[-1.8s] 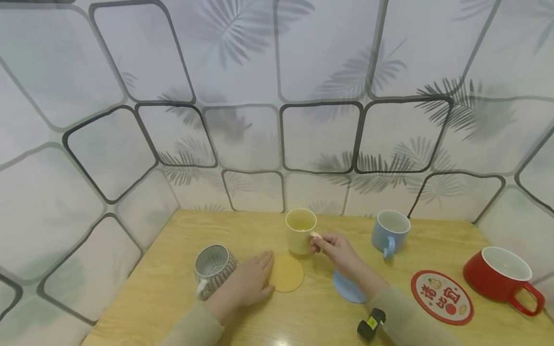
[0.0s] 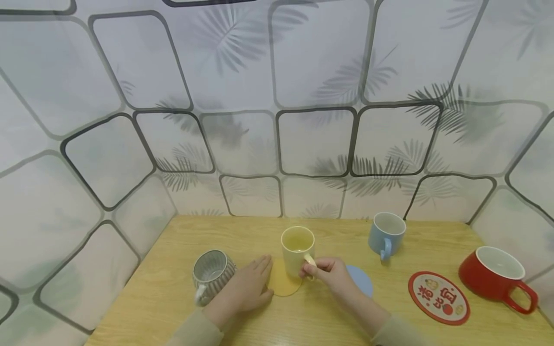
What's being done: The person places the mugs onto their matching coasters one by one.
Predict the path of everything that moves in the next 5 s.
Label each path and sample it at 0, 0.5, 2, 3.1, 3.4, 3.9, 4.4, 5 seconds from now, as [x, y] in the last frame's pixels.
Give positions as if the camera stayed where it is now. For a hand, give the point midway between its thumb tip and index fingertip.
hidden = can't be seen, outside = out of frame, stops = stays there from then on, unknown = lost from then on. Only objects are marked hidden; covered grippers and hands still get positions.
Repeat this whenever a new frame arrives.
yellow mug: [298, 250] [296, 254] [287, 263] [281, 265] stops
right hand: [301, 268] [297, 272] [281, 285] [271, 288] [270, 288] [269, 289] [270, 289] [275, 289]

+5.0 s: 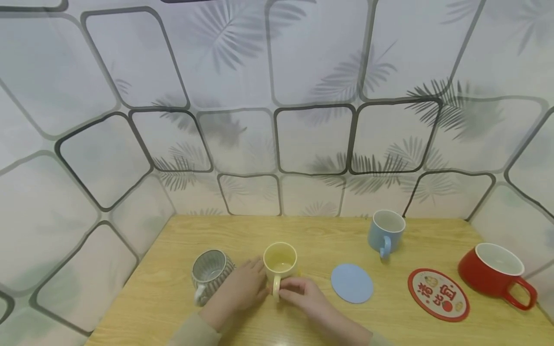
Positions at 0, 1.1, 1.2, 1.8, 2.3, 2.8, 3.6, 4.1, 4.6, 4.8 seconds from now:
left hand: [271, 276] [261, 272] [260, 268] [254, 256] [262, 251] [276, 255] [297, 267] [305, 272] [314, 280] [318, 282]
right hand: [275, 288] [288, 287] [290, 285] [304, 268] [319, 258] [329, 254] [347, 246] [357, 245] [367, 244] [370, 244]

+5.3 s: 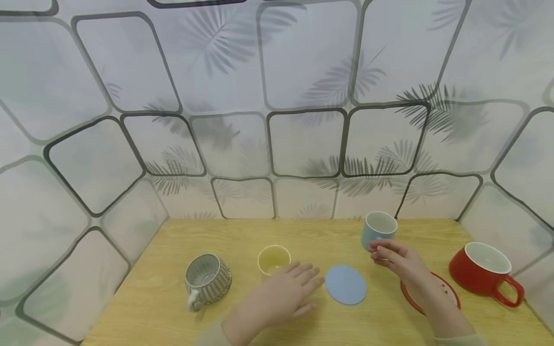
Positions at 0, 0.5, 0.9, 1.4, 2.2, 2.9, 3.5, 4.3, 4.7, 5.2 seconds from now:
left hand: [320, 290] [324, 296] [325, 299] [327, 299] [329, 289] [330, 283] stops
right hand: [371, 245] [378, 246] [381, 247] [385, 247] [387, 250] [383, 248] [381, 245] [376, 245] [373, 246] [371, 247]

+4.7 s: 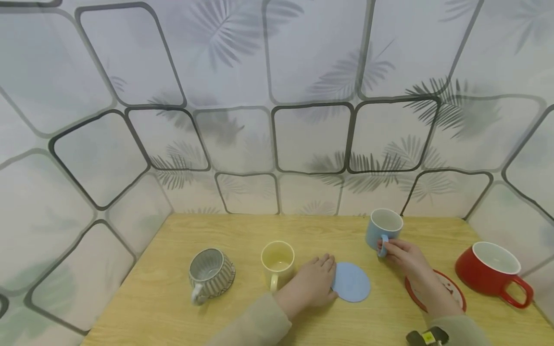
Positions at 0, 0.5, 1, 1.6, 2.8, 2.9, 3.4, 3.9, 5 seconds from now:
light blue mug: [384, 231] [384, 231] [384, 230] [384, 231] [383, 233] [383, 233] [380, 236] [376, 241] [369, 252]
right hand: [378, 244] [376, 245] [375, 245] [373, 247] [375, 248] [375, 249] [372, 255] [370, 261] [366, 273]

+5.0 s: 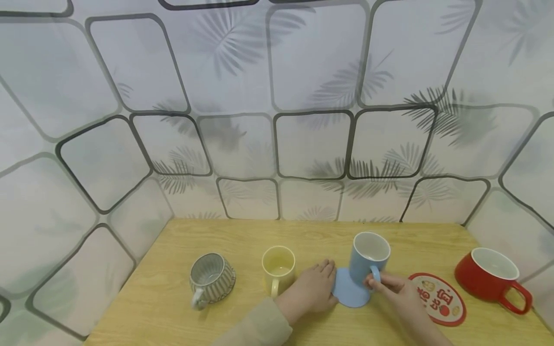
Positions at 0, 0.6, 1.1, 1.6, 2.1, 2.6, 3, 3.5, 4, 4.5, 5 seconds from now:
light blue mug: [369, 257] [362, 264] [356, 268] stops
right hand: [366, 278] [358, 286] [354, 290] [350, 293] [347, 297] [347, 297] [346, 297] [347, 297] [348, 300] [354, 300] [370, 290]

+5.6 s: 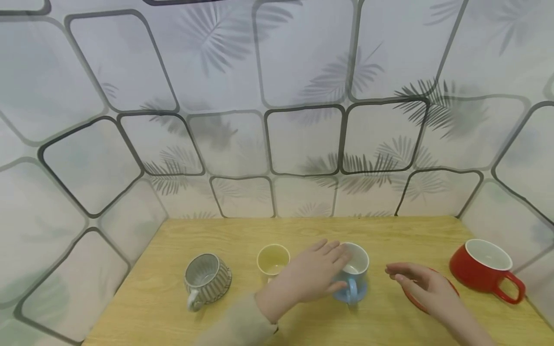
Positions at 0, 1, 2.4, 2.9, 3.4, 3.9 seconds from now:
left hand: [348, 270] [379, 290] [404, 313] [409, 315] [414, 313] [413, 303]
right hand: [389, 271] [423, 268] [456, 268] [468, 267] [481, 266] [498, 268]

